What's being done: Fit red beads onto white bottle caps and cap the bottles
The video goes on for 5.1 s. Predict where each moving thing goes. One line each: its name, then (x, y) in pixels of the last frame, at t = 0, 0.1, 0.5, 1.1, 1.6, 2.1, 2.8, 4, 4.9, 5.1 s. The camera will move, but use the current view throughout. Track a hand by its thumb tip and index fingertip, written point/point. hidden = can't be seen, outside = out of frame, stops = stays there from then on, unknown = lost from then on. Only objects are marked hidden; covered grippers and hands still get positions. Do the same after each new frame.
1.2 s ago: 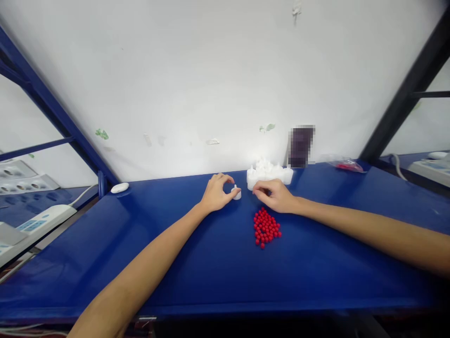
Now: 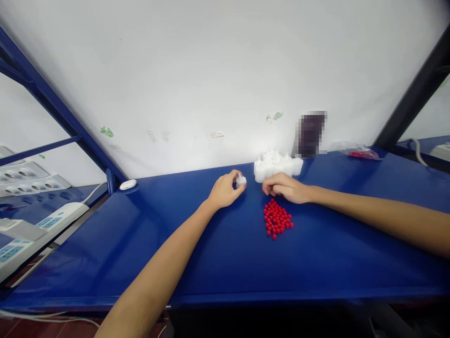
white nozzle cap: (241, 180) (242, 179) (236, 173) (234, 173) (257, 191) (259, 192) (256, 191) (259, 187) (249, 173) (240, 169)
red bead: hidden hidden hidden (274, 198) (270, 185) (266, 189) (265, 190) (264, 187) (253, 183) (245, 178)
left hand: (244, 184)/(244, 179) (243, 184)/(243, 178) (238, 177)/(239, 171) (235, 174)/(236, 172) (258, 196)/(258, 190) (258, 195)/(256, 191) (259, 192)/(255, 191) (260, 194)/(259, 187) (253, 184)/(252, 166) (245, 178)/(242, 165)
right hand: (274, 191)/(272, 197) (279, 191)/(275, 196) (279, 194)/(273, 197) (276, 201)/(268, 202) (269, 187)/(268, 185) (265, 190)/(264, 187) (266, 193)/(263, 190) stops

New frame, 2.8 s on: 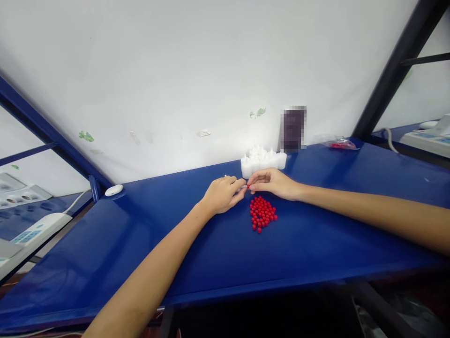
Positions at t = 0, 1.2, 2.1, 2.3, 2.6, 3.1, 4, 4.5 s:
white nozzle cap: (240, 189) (243, 184) (232, 172) (224, 168) (210, 168) (208, 173) (205, 184) (205, 184)
white nozzle cap: (226, 177) (226, 177) (226, 177) (226, 177) (226, 177) (226, 177) (229, 183) (234, 187)
red bead: (248, 187) (248, 184) (237, 181) (231, 177) (217, 175) (212, 176) (203, 177) (203, 177)
left hand: (245, 189)/(241, 189) (245, 191)/(244, 184) (238, 181)/(236, 164) (231, 176)/(227, 163) (217, 175)/(214, 165) (207, 173)/(207, 181) (234, 184)/(235, 178) (240, 189)/(241, 187)
right hand: (250, 190)/(248, 187) (249, 190)/(248, 186) (251, 188)/(247, 188) (250, 188)/(248, 189) (251, 188)/(249, 190) (254, 184)/(252, 185) (254, 200)/(254, 201) (248, 195)/(250, 196)

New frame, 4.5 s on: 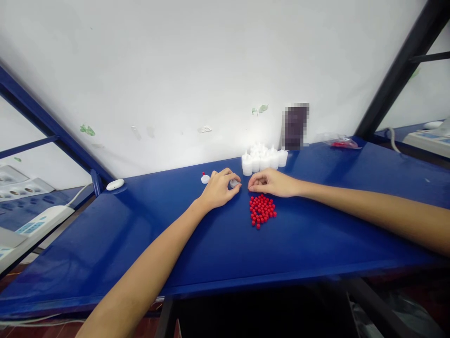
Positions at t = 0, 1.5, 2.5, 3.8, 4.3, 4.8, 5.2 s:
red bead: (250, 188) (250, 177) (248, 179) (250, 181) (250, 182) (251, 179) (252, 177)
left hand: (240, 185)/(241, 184) (248, 190)/(245, 183) (247, 185)/(249, 180) (248, 187)/(250, 181) (249, 188)/(249, 183) (245, 186)/(249, 180) (240, 180)/(245, 175)
right hand: (248, 192)/(249, 192) (251, 180)/(251, 180) (250, 182)/(248, 181) (252, 183)/(249, 183) (252, 183)/(250, 184) (252, 184)/(255, 182) (251, 181)/(256, 184)

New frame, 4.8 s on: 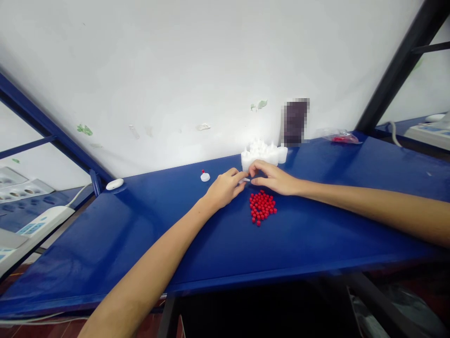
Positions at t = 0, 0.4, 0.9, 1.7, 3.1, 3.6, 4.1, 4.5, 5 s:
white nozzle cap: (243, 180) (237, 175) (235, 165) (242, 178) (232, 165) (235, 170) (233, 169) (194, 162) (205, 173)
red bead: (251, 176) (252, 174) (244, 183) (251, 172) (235, 169) (236, 171) (237, 173) (197, 160) (200, 164)
left hand: (244, 183)/(249, 177) (240, 177)/(244, 172) (243, 164)/(242, 160) (248, 181)/(249, 178) (241, 172)/(234, 158) (245, 176)/(240, 168) (241, 172)/(237, 165) (189, 151)/(199, 160) (203, 164)/(210, 167)
right hand: (251, 181)/(254, 178) (251, 178)/(255, 180) (245, 187)/(245, 184) (250, 173)/(254, 174) (255, 176)/(259, 180) (255, 178)/(257, 180) (253, 177)/(254, 180) (254, 185)/(258, 183) (254, 176)/(262, 180)

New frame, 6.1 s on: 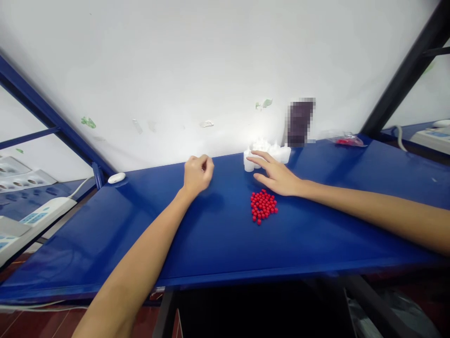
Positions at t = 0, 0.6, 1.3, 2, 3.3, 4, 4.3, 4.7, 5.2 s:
white nozzle cap: hidden hidden (238, 183) (237, 181) (242, 182) (241, 177) (243, 178) (243, 177) (238, 171)
red bead: hidden hidden hidden (255, 184) (252, 179) (251, 175) (250, 178) (249, 181) (244, 180)
left hand: (209, 160)/(211, 170) (234, 179)/(229, 187) (236, 180)/(239, 176) (239, 186)/(240, 180) (249, 188)/(242, 186) (247, 183)/(246, 173) (245, 182)/(253, 173) (251, 186)/(254, 182) (245, 182)/(245, 170)
right hand: (256, 175)/(246, 159) (252, 174)/(247, 151) (256, 180)/(257, 186) (260, 186)/(261, 188) (254, 180)/(252, 180) (254, 177)/(249, 176) (251, 183)/(251, 182) (250, 185)/(256, 182) (253, 183)/(255, 186)

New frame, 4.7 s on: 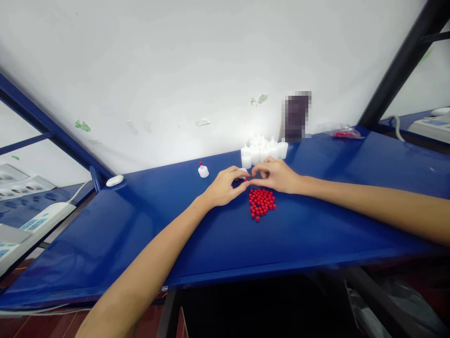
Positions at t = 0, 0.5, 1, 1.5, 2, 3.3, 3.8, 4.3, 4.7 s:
white nozzle cap: (241, 175) (236, 169) (237, 170) (211, 152) (185, 152) (199, 166) stops
red bead: (247, 178) (242, 177) (243, 178) (219, 157) (192, 157) hidden (200, 160) stops
stack of white caps: (246, 161) (246, 161) (246, 161) (246, 161) (246, 161) (246, 163) (246, 166) (248, 171) (245, 172)
left hand: (250, 183)/(252, 179) (244, 180)/(242, 167) (245, 180)/(241, 172) (222, 160)/(218, 154) (195, 157)/(190, 152) (208, 160)/(211, 167) (246, 186)/(250, 187) (248, 191)/(255, 188) (249, 192)/(255, 189)
right hand: (248, 182)/(254, 179) (251, 180)/(253, 183) (252, 181)/(253, 184) (251, 181)/(252, 183) (253, 177)/(246, 174) (252, 178)/(240, 160) (254, 176)/(240, 160) (261, 170)/(245, 167) (257, 174)/(241, 172)

